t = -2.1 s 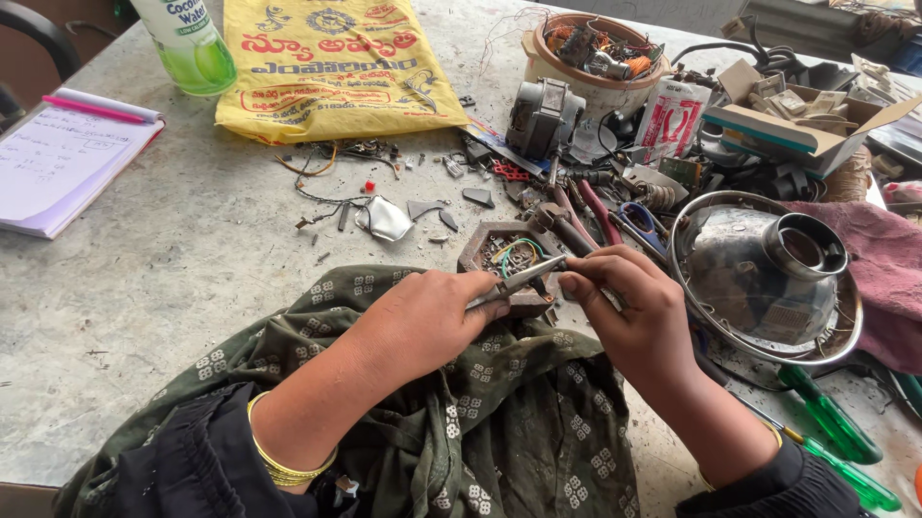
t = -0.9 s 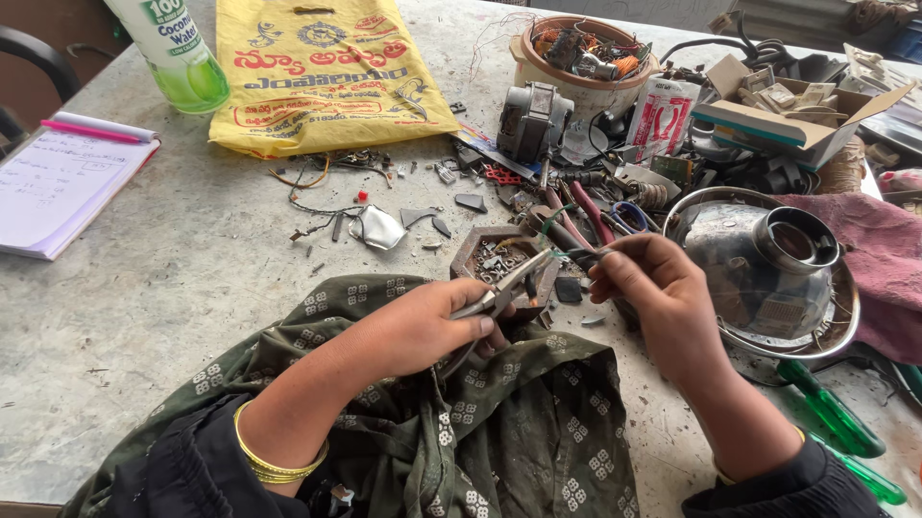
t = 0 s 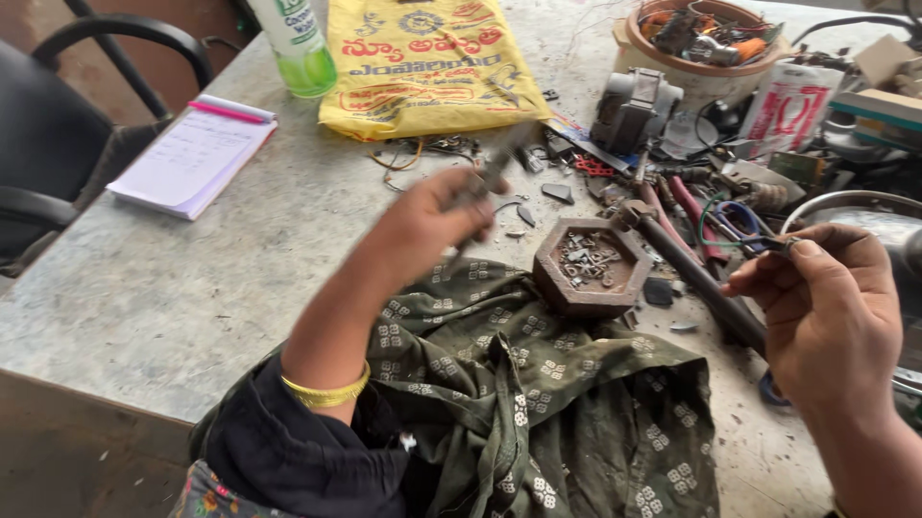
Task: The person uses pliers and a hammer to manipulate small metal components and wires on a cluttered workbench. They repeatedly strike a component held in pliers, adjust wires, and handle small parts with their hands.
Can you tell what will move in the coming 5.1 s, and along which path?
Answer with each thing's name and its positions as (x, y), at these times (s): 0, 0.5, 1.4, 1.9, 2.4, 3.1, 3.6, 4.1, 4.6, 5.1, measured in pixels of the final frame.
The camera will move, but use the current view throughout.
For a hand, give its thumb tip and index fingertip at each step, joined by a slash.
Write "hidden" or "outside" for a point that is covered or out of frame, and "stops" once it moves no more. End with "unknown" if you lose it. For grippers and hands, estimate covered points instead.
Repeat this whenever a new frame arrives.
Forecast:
silver needle-nose pliers: (486, 180) (416, 174) (615, 308) (615, 307) (611, 309) (613, 322) (512, 244) (508, 244) (513, 240) (512, 235)
claw hammer: (680, 262) (680, 262) (680, 262) (680, 262) (680, 262) (680, 262) (684, 262) (686, 246) (737, 200) (667, 210)
small component with green wire: (761, 243) (664, 281) (673, 259) (667, 267) (639, 289) (671, 280) (608, 251) (557, 229) stops
left hand: (491, 211)/(505, 196) (410, 204)/(406, 179) (602, 337)/(637, 306) (584, 343)/(616, 308) (609, 343)/(625, 311) (619, 383)/(616, 334) (535, 248)/(509, 255) (500, 239)/(478, 268) (501, 241)/(475, 267) (495, 244)/(472, 262)
right hand: (804, 245)/(794, 246) (706, 283)/(702, 270) (704, 280)/(698, 267) (689, 294)/(693, 282) (656, 310)/(656, 293) (691, 297)/(684, 277) (689, 306)/(712, 240) (715, 296)/(724, 236) (734, 291)/(755, 222) (684, 302)/(687, 236)

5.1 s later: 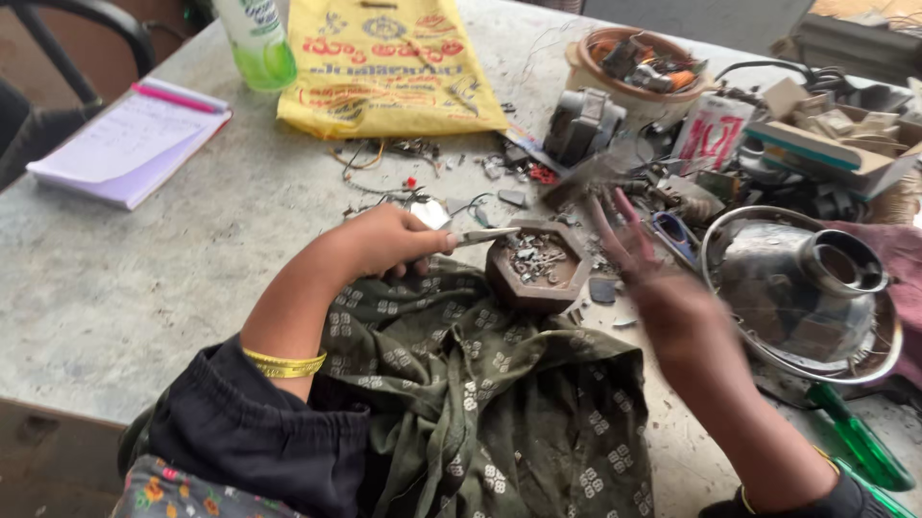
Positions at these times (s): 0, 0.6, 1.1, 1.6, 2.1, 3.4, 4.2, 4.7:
silver needle-nose pliers: (470, 237) (469, 235) (472, 234) (520, 243) (540, 274) (555, 293) (562, 299) (561, 301)
claw hammer: (611, 216) (653, 202) (685, 191) (607, 255) (603, 249) stops
small component with green wire: (510, 230) (510, 227) (510, 223) (566, 231) (592, 265) (634, 262) (615, 270) (605, 275)
left hand: (453, 244)/(430, 263) (452, 241)/(437, 261) (462, 240)/(447, 260) (496, 258)/(488, 263) (526, 289)/(515, 282) (535, 319)/(550, 292) (546, 336)/(552, 296) (546, 331)/(541, 301)
right hand: (624, 301)/(627, 241) (677, 289)/(685, 226) (684, 272)/(697, 215) (601, 300)/(609, 255) (613, 293)/(609, 277) (638, 286)/(649, 270) (594, 304)/(610, 293) (593, 305)/(612, 299)

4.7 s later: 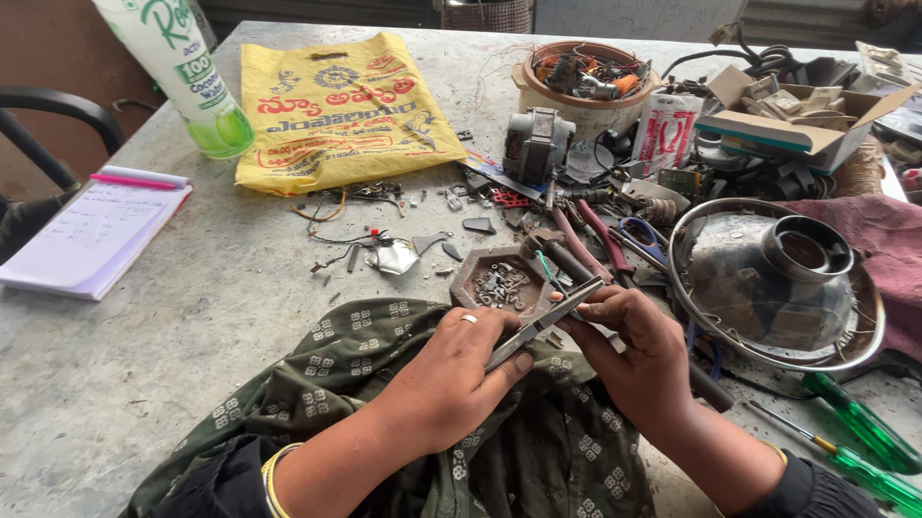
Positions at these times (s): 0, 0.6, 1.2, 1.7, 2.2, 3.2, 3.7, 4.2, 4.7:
silver needle-nose pliers: (536, 327) (506, 331) (446, 304) (444, 286) (447, 279) (440, 280) (440, 279) (438, 275) (421, 293)
claw hammer: (573, 268) (573, 268) (573, 268) (577, 270) (568, 274) (556, 272) (649, 209) (583, 249) (571, 274)
small component with green wire: (576, 294) (538, 287) (487, 253) (481, 254) (480, 253) (477, 251) (481, 253) (472, 253) (453, 272)
left hand: (525, 362)/(517, 329) (494, 381)/(494, 318) (457, 323)/(439, 301) (440, 322)/(426, 291) (429, 309)/(430, 298) (389, 312)/(418, 292) (388, 308)/(417, 293) (389, 303)/(416, 287) (381, 315)/(394, 326)
right hand: (572, 324)/(588, 316) (550, 322)/(563, 311) (558, 327)/(570, 281) (609, 318)/(600, 260) (599, 330)/(590, 264) (601, 333)/(591, 279) (652, 282)/(677, 222) (603, 310)/(598, 258) (598, 323)/(590, 269)

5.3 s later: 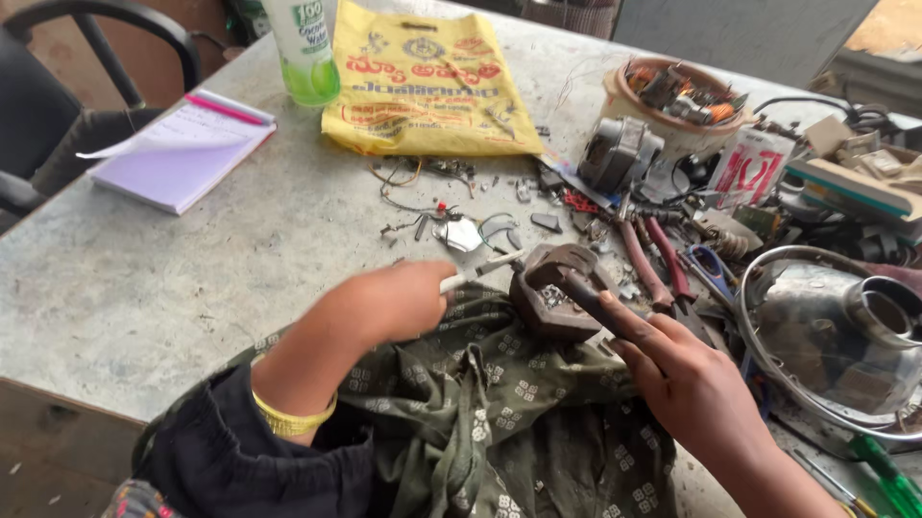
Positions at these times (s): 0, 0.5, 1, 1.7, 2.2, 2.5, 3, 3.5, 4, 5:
silver needle-nose pliers: (470, 273) (491, 292) (519, 285) (547, 327) (545, 327) (541, 322) (536, 316) (533, 316) (542, 325) (472, 282)
claw hammer: (589, 299) (642, 288) (633, 279) (655, 299) (655, 299) (655, 299) (655, 299) (655, 299) (655, 299) (652, 278)
small component with green wire: (509, 253) (543, 270) (548, 278) (579, 331) (573, 331) (577, 321) (571, 315) (573, 309) (572, 315) (507, 256)
left hand: (443, 302)/(448, 290) (474, 314)/(455, 282) (499, 321)/(494, 269) (519, 351)/(549, 278) (527, 355)/(532, 303) (533, 359)/(544, 299) (533, 354)/(532, 316) (536, 350)/(538, 321) (511, 388)/(545, 296) (461, 302)/(469, 311)
right hand: (631, 356)/(617, 307) (657, 337)/(665, 275) (643, 326)/(645, 279) (609, 349)/(602, 330) (595, 346)/(594, 340) (607, 350)/(619, 337) (585, 345)/(597, 330) (589, 336)/(602, 326) (592, 332)/(597, 325) (672, 327)/(682, 267)

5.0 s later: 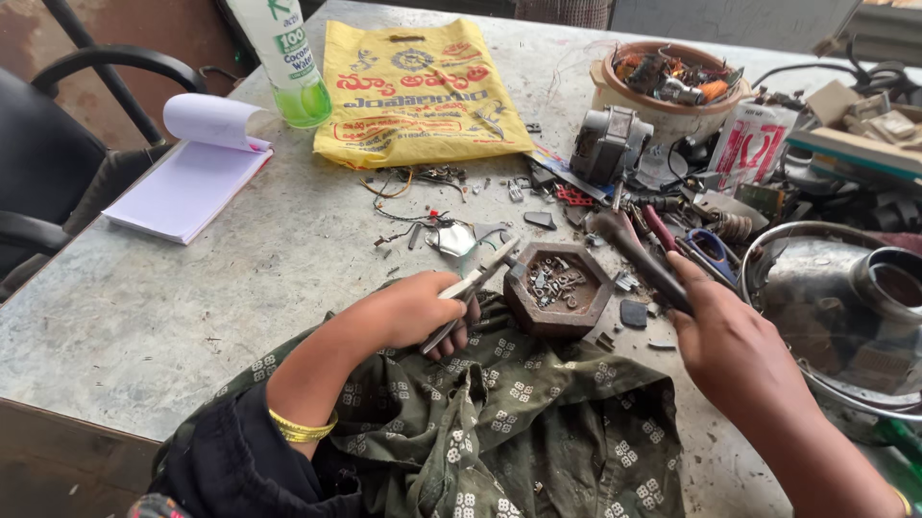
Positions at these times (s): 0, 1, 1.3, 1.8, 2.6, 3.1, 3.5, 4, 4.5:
silver needle-nose pliers: (470, 286) (463, 287) (468, 285) (477, 285) (492, 293) (485, 300) stops
claw hammer: (648, 268) (737, 192) (615, 241) (699, 237) (636, 278) (887, 285) (639, 253) (777, 209) (632, 287)
small component with green wire: (503, 258) (509, 265) (515, 268) (513, 264) (526, 263) (522, 273) (524, 276) (523, 280) (510, 275)
left hand: (460, 307)/(470, 315) (459, 312)/(457, 325) (462, 313)/(459, 329) (464, 316)/(477, 318) (485, 316)/(499, 310) (471, 327)/(482, 333) (471, 330)/(480, 337) (469, 333)/(479, 341) (467, 335)/(475, 343)
right hand: (675, 316)/(680, 254) (707, 310)/(723, 229) (646, 315)/(632, 252) (726, 322)/(743, 252) (657, 334)/(659, 266) (849, 341)/(827, 346) (676, 339)/(672, 277) (728, 325)/(748, 270) (662, 356)/(657, 305)

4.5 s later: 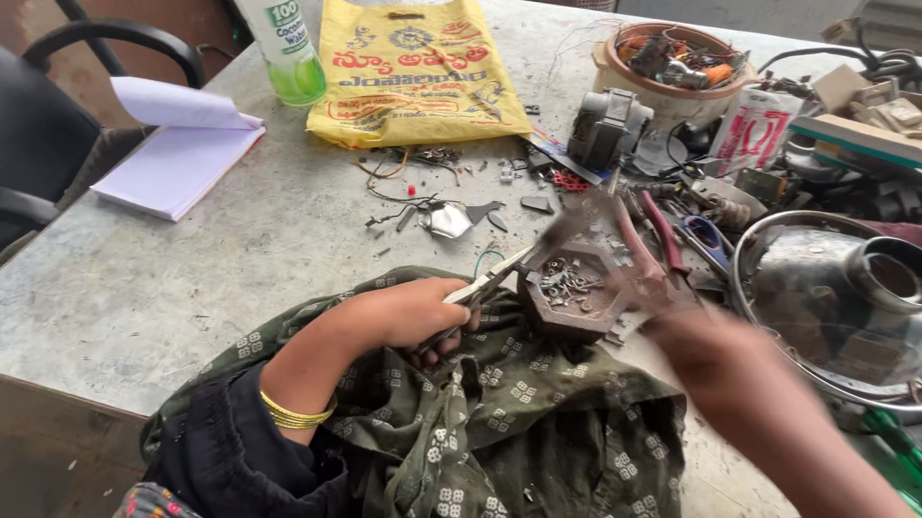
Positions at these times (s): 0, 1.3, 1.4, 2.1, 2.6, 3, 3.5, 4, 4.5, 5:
silver needle-nose pliers: (480, 288) (512, 288) (524, 308) (496, 268) (492, 263) (496, 254) stops
small component with green wire: (504, 259) (552, 265) (556, 283) (653, 275) (597, 302) (619, 296) (606, 318) (607, 305) (603, 310) (596, 310)
left hand: (459, 319)/(467, 327) (493, 311)/(504, 281) (505, 326)/(512, 303) (460, 284)/(490, 261) (522, 305)/(512, 237) (607, 304)/(608, 292) (583, 333)/(604, 327) (570, 323)/(587, 304) (577, 317)/(583, 302) (569, 310)/(574, 295)
right hand: (654, 343)/(651, 292) (605, 331)/(607, 280) (590, 342)/(599, 302) (676, 313)/(659, 324) (613, 331)/(593, 319) (614, 342)/(618, 301) (638, 328)/(621, 323) (695, 296)/(660, 277) (668, 316)/(637, 293) (689, 318)/(668, 298)

